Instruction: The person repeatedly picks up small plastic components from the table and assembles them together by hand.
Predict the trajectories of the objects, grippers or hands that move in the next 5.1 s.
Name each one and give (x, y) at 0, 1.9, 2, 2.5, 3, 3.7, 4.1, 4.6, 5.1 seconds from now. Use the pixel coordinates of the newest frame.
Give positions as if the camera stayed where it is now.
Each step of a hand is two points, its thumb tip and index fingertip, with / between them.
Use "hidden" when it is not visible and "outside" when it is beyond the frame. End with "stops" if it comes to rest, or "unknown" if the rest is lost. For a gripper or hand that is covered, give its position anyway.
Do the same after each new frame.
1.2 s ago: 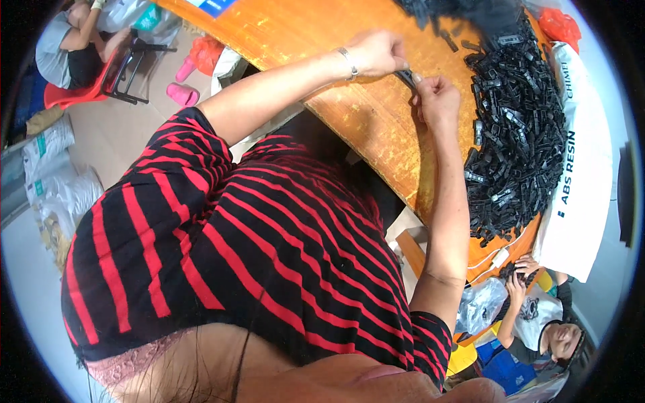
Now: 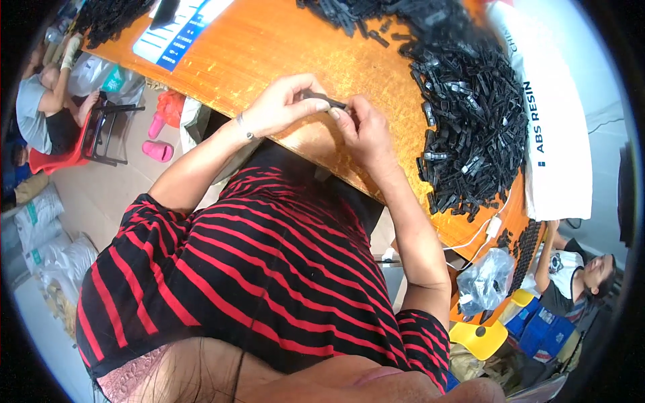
long black plastic clip body: hidden (317, 60) (317, 61) (310, 54) (327, 72) (328, 100) (327, 103) (329, 108) (317, 105)
small black plastic lever: hidden (369, 75) (360, 80) (319, 102) (322, 106) hidden hidden hidden hidden
left hand: (325, 105)/(325, 102) (315, 69)/(322, 49) (314, 65)/(313, 55) (304, 60)/(297, 54) (323, 83)/(317, 77) (325, 90)/(316, 90) (323, 92)/(311, 91) (320, 93)/(310, 90) (314, 113)/(316, 109)
right hand: (333, 113)/(346, 115) (380, 81)/(382, 74) (369, 85)/(372, 80) (334, 97)/(336, 91) (340, 87)/(339, 78) (336, 100)/(340, 108) (335, 103)/(343, 111) (332, 110)/(344, 115) (323, 117)/(333, 115)

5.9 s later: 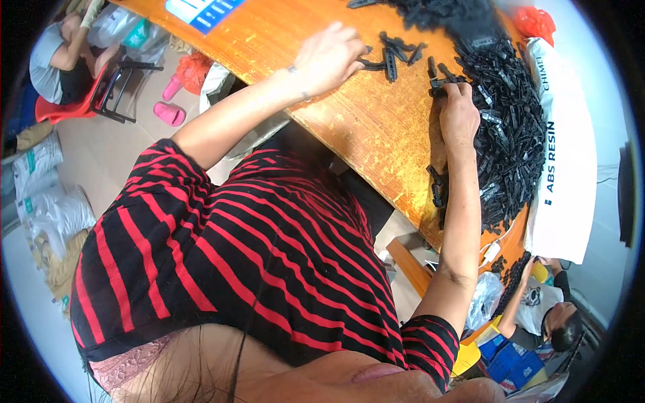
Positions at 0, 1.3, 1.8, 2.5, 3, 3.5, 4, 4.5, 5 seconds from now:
long black plastic clip body: (370, 65) (369, 104) (368, 107) (366, 112) (370, 116) hidden hidden hidden hidden
small black plastic lever: (439, 93) (365, 108) hidden hidden hidden hidden hidden hidden hidden
long black plastic clip body: (335, 45) (335, 45) (335, 45) (335, 45) (335, 45) (335, 45) (328, 48) (356, 69) (368, 101)
small black plastic lever: hidden hidden hidden hidden hidden (437, 91) (397, 103) (358, 105) (358, 105)
left hand: (361, 65)/(361, 52) (369, 93)/(363, 90) (361, 96)/(354, 93) (358, 98)/(352, 91) (358, 119)/(357, 109) (287, 76)/(285, 63) (328, 44)/(332, 40) (354, 67)/(352, 65) (365, 89)/(357, 88)
right hand: (449, 98)/(447, 86) (380, 105)/(383, 112) (375, 107)/(381, 115) (372, 111)/(383, 117) (370, 127)/(381, 120) (439, 100)/(439, 93) (405, 108)/(406, 106) (359, 92)/(366, 85) (378, 101)/(379, 107)

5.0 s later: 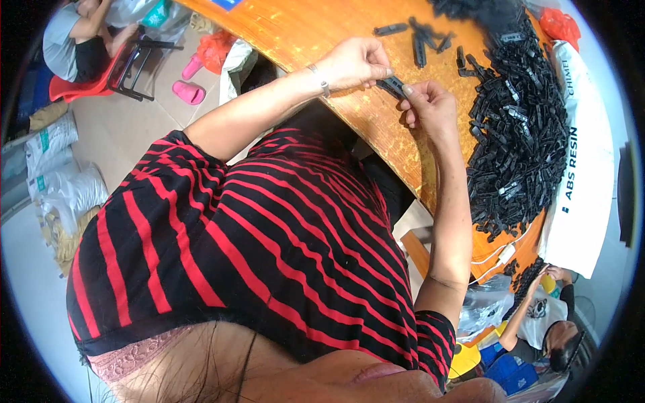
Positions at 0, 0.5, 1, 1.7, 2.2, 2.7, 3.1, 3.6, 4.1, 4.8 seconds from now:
long black plastic clip body: (396, 85) (394, 90) (391, 91) (391, 85) (398, 86) (394, 88) (395, 92) (389, 93) (349, 89) hidden
left hand: (393, 72)/(385, 70) (387, 79)/(378, 76) (383, 79)/(374, 73) (380, 90)/(381, 73) (394, 80)/(393, 71) (386, 76)/(379, 75) (387, 77)/(378, 74) (387, 100)/(385, 89) (344, 95)/(339, 84) (388, 38)/(383, 23)
right hand: (406, 86)/(407, 92) (401, 90)/(406, 99) (396, 90)/(404, 101) (405, 87)/(407, 98) (408, 85)/(409, 95) (401, 88)/(405, 96) (400, 93)/(410, 103) (404, 101)/(415, 104) (361, 114)/(369, 95) (454, 86)/(458, 82)

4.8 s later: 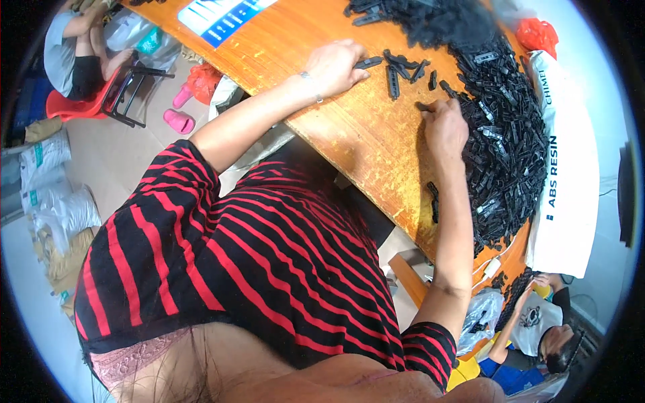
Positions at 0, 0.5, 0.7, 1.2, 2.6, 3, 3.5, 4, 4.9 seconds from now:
long black plastic clip body: (367, 63) (369, 71) (378, 95) (375, 117) (356, 139) hidden hidden hidden hidden
small black plastic lever: (425, 107) (370, 116) (371, 120) (371, 120) hidden hidden hidden hidden hidden
long black plastic clip body: (392, 82) (394, 90) (396, 90) (396, 90) (396, 90) (396, 90) (395, 95) (388, 100) (370, 97)
small black plastic lever: hidden hidden hidden hidden hidden hidden (431, 156) (429, 130) (397, 126)
left hand: (365, 72)/(360, 57) (365, 69)/(357, 61) (381, 89)/(374, 94) (376, 107)/(370, 101) (360, 138)/(360, 136) (272, 117)/(276, 102) (380, 97)/(390, 84) (385, 104)/(382, 94) (366, 105)/(364, 93)
right hand: (429, 114)/(434, 109) (376, 122)/(392, 112) (391, 105)/(400, 94) (384, 120)/(386, 126) (358, 148)/(363, 150) (432, 195)/(443, 195) (438, 169)/(442, 165) (430, 140)/(434, 140) (396, 130)/(398, 121)

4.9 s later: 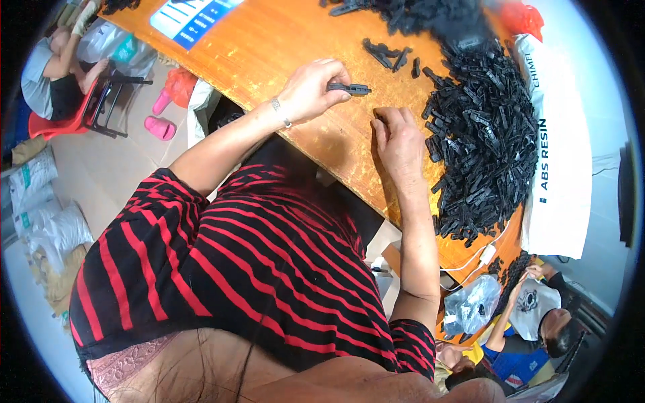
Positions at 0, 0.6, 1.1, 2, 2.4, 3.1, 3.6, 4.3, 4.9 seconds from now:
long black plastic clip body: (350, 89) (350, 89) (350, 85) (362, 97) (364, 101) (356, 109) hidden hidden hidden
small black plastic lever: (380, 117) (364, 117) (359, 102) (359, 102) hidden hidden hidden hidden hidden
long black plastic clip body: (381, 49) (381, 49) (381, 49) (381, 49) (381, 49) (381, 49) (381, 49) (379, 53) (391, 91)
left hand: (346, 98)/(343, 85) (347, 97)/(344, 84) (345, 93)/(344, 81) (358, 89)/(352, 87) (357, 91)/(347, 89) (354, 109)/(349, 111) (248, 110)/(247, 97) (371, 54)/(373, 46) (382, 110)/(381, 110)
right hand: (379, 121)/(381, 112) (378, 127)/(379, 119) (370, 111)/(376, 107) (372, 97)/(374, 104) (371, 98)/(378, 108) (368, 114)/(373, 120) (419, 108)/(437, 112) (377, 109)/(384, 106) (385, 99)/(382, 93)

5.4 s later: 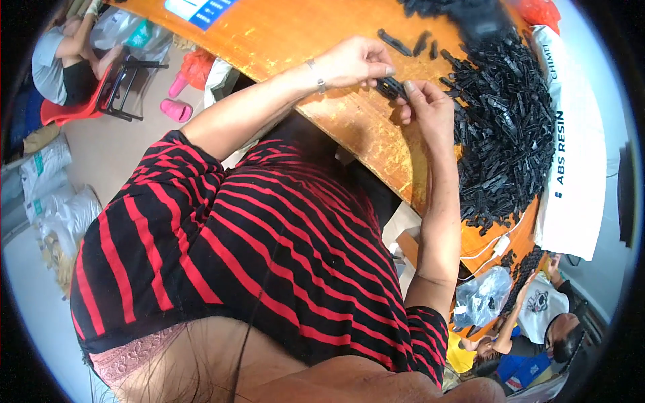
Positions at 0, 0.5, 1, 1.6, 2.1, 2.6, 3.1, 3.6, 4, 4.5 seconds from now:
long black plastic clip body: (393, 86) (387, 90) (385, 89) (366, 96) hidden hidden hidden hidden hidden hidden
long black plastic clip body: (395, 42) (395, 42) (395, 42) (395, 42) (395, 42) (397, 49) (395, 55) (399, 78) (391, 95) (393, 97)
small black plastic lever: hidden hidden hidden hidden (446, 80) (395, 98) (386, 94) (386, 94) (386, 94) hidden
left hand: (395, 73)/(390, 74) (386, 82)/(380, 75) (381, 77)/(370, 71) (368, 99)/(363, 95) (276, 73)/(273, 62) (390, 52)/(389, 42) (382, 60)/(379, 51) (394, 72)/(391, 66) (392, 82)/(387, 74) (398, 84)/(388, 76)
right hand: (405, 82)/(402, 88) (396, 90)/(398, 96) (391, 87)/(403, 95) (386, 106)/(396, 109) (455, 98)/(451, 91) (400, 98)/(400, 95) (403, 83)/(408, 78) (409, 83)/(411, 86) (398, 99)/(399, 106) (397, 100)/(400, 108)

